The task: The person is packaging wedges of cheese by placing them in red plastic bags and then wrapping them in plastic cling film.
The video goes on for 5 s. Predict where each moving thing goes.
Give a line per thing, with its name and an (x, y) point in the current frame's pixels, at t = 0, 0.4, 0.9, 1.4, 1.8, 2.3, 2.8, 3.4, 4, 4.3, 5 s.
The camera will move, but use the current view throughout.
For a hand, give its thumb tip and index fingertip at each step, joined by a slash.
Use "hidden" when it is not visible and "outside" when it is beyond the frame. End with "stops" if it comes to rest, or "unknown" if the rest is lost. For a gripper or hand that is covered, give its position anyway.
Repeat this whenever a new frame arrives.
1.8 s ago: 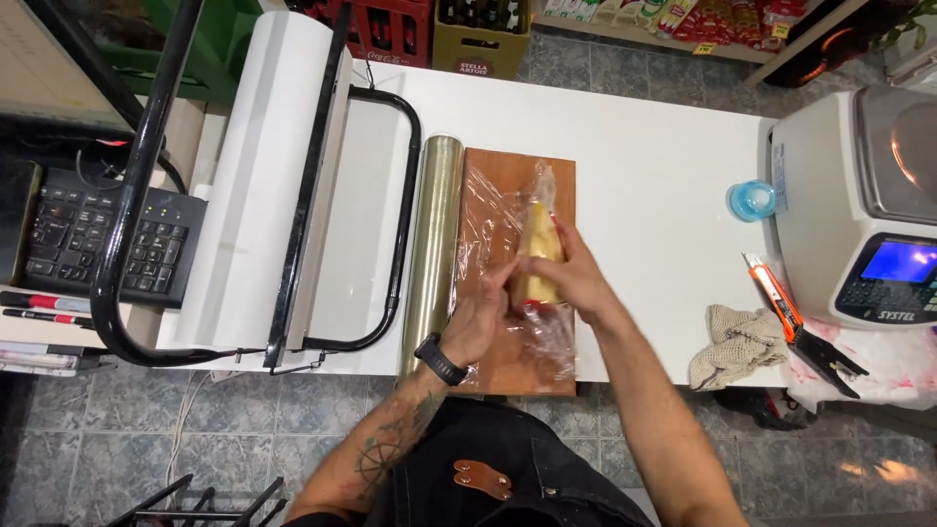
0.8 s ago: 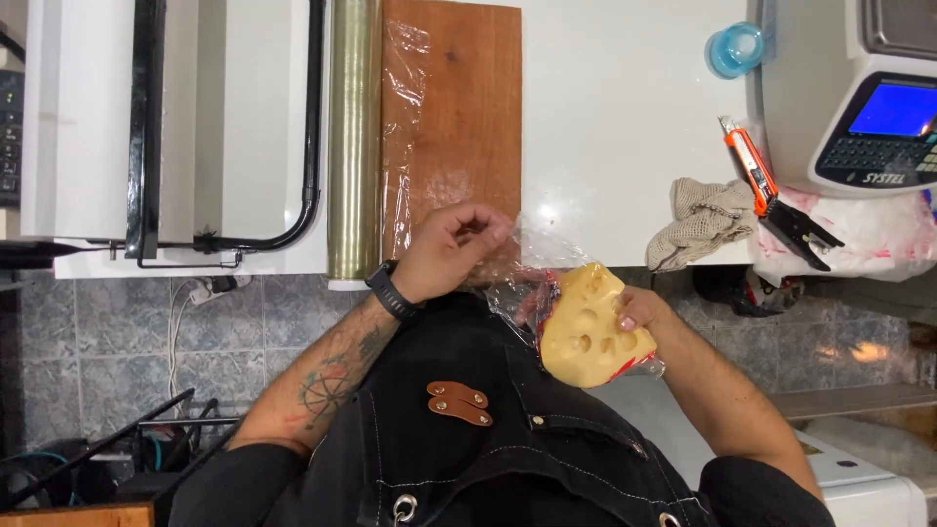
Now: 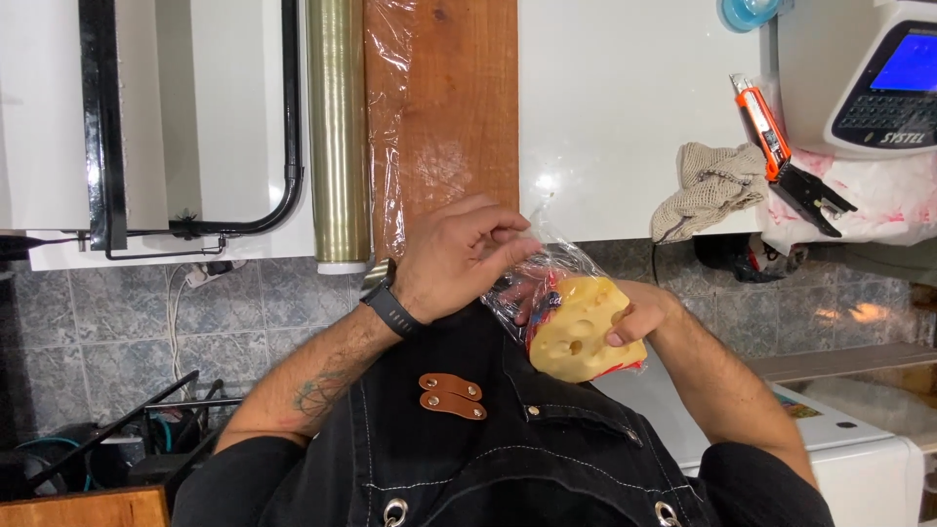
cheese wedge in cling film: (583, 329) (587, 332) (582, 326) (584, 325) (587, 331) (581, 340) (573, 340) (580, 331) (575, 330) (571, 329) (563, 329)
left hand: (535, 240)/(523, 224) (518, 203)/(518, 214) (525, 205)/(526, 214) (514, 219)/(511, 229) (511, 261)/(493, 243) (480, 257)/(474, 240) (503, 297)/(525, 292) (508, 300)/(514, 297) (541, 269)/(533, 270) (542, 266)/(579, 219) (549, 290)/(550, 179)
right hand: (604, 346)/(554, 327) (611, 349)/(516, 279) (593, 343)/(558, 333) (591, 343)/(567, 336) (588, 349)/(564, 347) (587, 352)/(540, 335) (572, 348)/(537, 333) (586, 341)/(529, 312) (577, 343)/(558, 344) (574, 347)/(555, 346) (574, 351)/(552, 344)

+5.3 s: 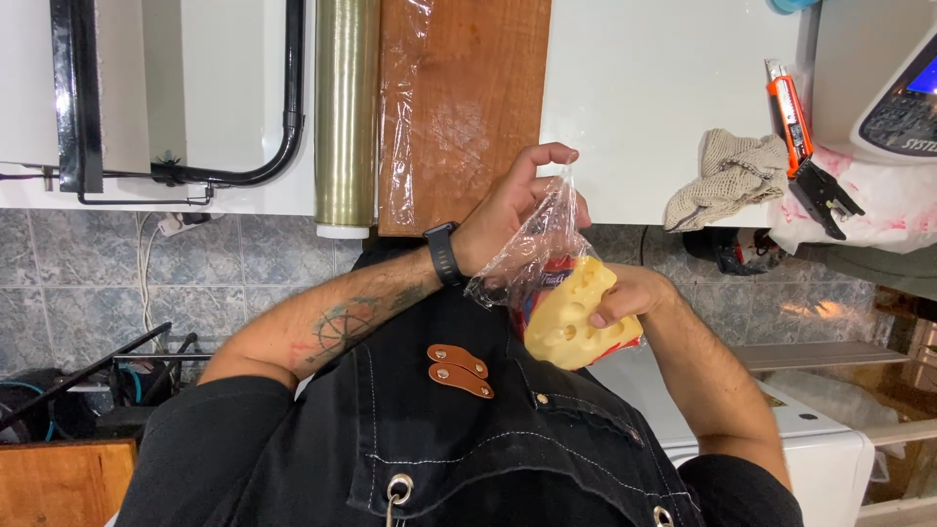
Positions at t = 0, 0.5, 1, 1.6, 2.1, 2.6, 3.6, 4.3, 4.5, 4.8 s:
left hand: (571, 251)/(573, 159) (539, 189)/(509, 115) (569, 229)/(557, 238) (576, 233)/(551, 225) (512, 157)/(498, 162) (533, 154)/(524, 171) (562, 266)/(533, 230) (579, 250)/(592, 145) (572, 209)/(583, 131) (531, 215)/(543, 197)
right hand: (588, 335)/(562, 322) (592, 331)/(568, 321) (576, 320)/(567, 312) (565, 321)/(564, 311) (565, 316)/(568, 306) (568, 319)/(566, 304) (564, 319)/(573, 310) (567, 313)/(556, 284) (567, 313)/(544, 252) (564, 319)/(545, 271)

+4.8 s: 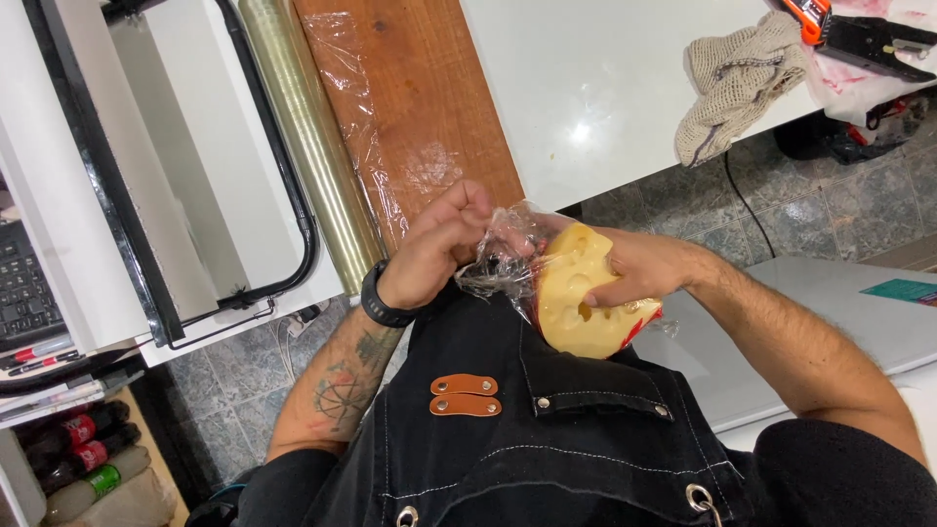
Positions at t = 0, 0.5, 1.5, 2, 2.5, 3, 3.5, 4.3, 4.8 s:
left hand: (490, 228)/(496, 207) (528, 271)/(527, 263) (545, 249)/(549, 245) (560, 243)/(562, 232) (556, 249)/(566, 227) (562, 243)/(548, 223) (581, 228)/(581, 211) (566, 214)/(534, 205) (522, 171)/(498, 171)
right hand: (584, 305)/(554, 264) (583, 311)/(566, 279) (589, 309)/(574, 279) (585, 313)/(559, 207) (576, 311)/(569, 192) (577, 306)/(582, 176) (588, 316)/(572, 222) (589, 313)/(575, 220) (588, 313)/(583, 238)

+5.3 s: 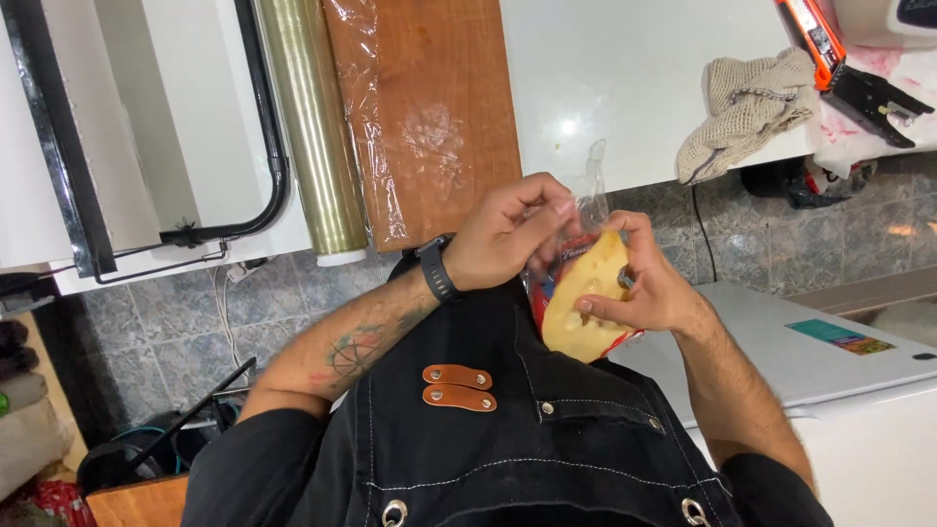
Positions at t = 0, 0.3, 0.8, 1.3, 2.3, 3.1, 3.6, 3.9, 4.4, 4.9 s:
cheese wedge in cling film: (584, 297) (591, 299) (611, 302) (667, 295) (683, 312) (648, 330) (630, 323) (632, 322) (621, 325) (547, 262)
left hand: (568, 208)/(578, 222) (514, 157)/(519, 142) (561, 205)/(565, 227) (573, 194)/(570, 201) (644, 252)/(639, 241) (641, 233)/(631, 246) (633, 262)/(620, 271) (610, 257)/(618, 247) (620, 311)/(610, 286) (531, 298)/(528, 239)
right hand: (579, 317)/(603, 240) (590, 319)/(623, 246) (613, 311)/(651, 243) (662, 303)/(698, 237) (668, 325)/(682, 252) (650, 336)/(672, 264) (633, 343)/(627, 269) (624, 336)/(629, 304) (644, 321)/(669, 349) (585, 326)/(565, 288)

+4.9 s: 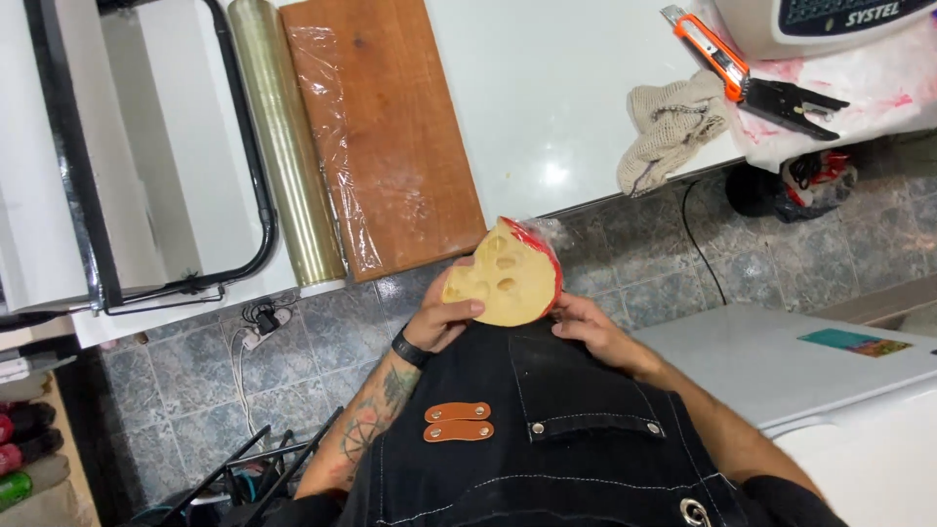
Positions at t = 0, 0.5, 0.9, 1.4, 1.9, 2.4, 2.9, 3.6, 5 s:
cheese wedge in cling film: (507, 275) (531, 285) (524, 318) (514, 304) (517, 302) (528, 296) (536, 312) (556, 322) (523, 365)
left hand: (492, 307)/(487, 256) (526, 330)/(506, 244) (481, 321)/(494, 294) (448, 343)/(451, 341) (427, 327)/(438, 327) (449, 274)/(452, 263) (468, 241)/(474, 243) (544, 251)/(547, 271) (490, 283)/(571, 327)
right hand: (550, 331)/(529, 299) (537, 332)/(546, 247) (546, 359)/(515, 283) (547, 313)/(492, 273) (551, 303)/(490, 271) (556, 311)/(508, 257) (563, 342)/(533, 290) (569, 362)/(554, 269) (506, 410)/(494, 296)

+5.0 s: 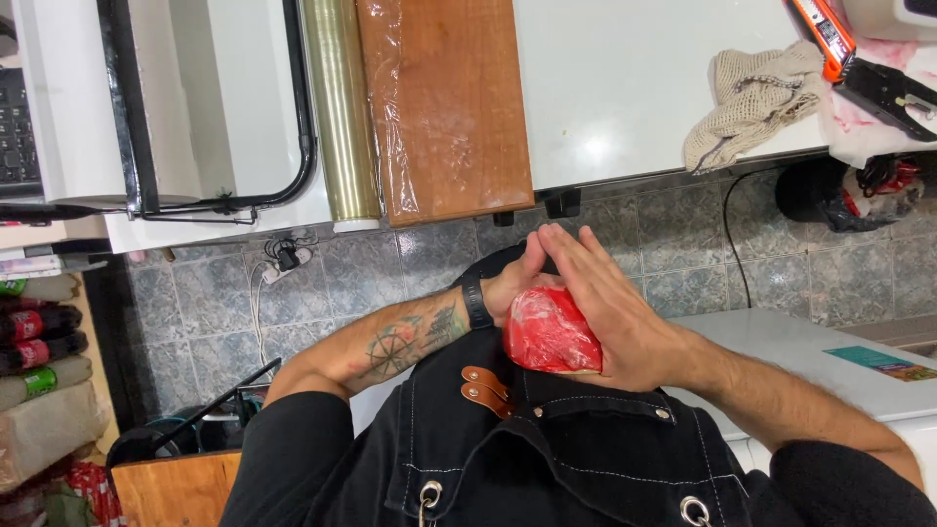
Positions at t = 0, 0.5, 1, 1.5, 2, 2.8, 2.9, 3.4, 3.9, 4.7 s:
cheese wedge in cling film: (553, 329) (571, 286) (552, 193) (516, 146) (430, 152) (426, 149) (419, 145) (428, 130) (456, 132) (512, 234)
beige knitted cloth: (753, 100) (753, 100) outside outside (626, 124) (567, 28) (530, 150) (555, 128) (754, 82) (732, 102)
left hand: (527, 242)/(604, 300) (555, 342)/(567, 245) (567, 228)/(533, 153) (529, 187)/(483, 120) (388, 170)/(400, 136) (380, 167)/(388, 128) (379, 162)/(387, 125) (390, 145)/(394, 104) (415, 128)/(413, 99) (503, 229)/(505, 187)
right hand: (533, 370)/(541, 249) (669, 257)/(688, 143) outside outside (648, 136)/(616, 101) (591, 31)/outside (573, 127)/(548, 112) (576, 135)/(552, 114) (762, 75)/(773, 36) (602, 195)/(588, 211)

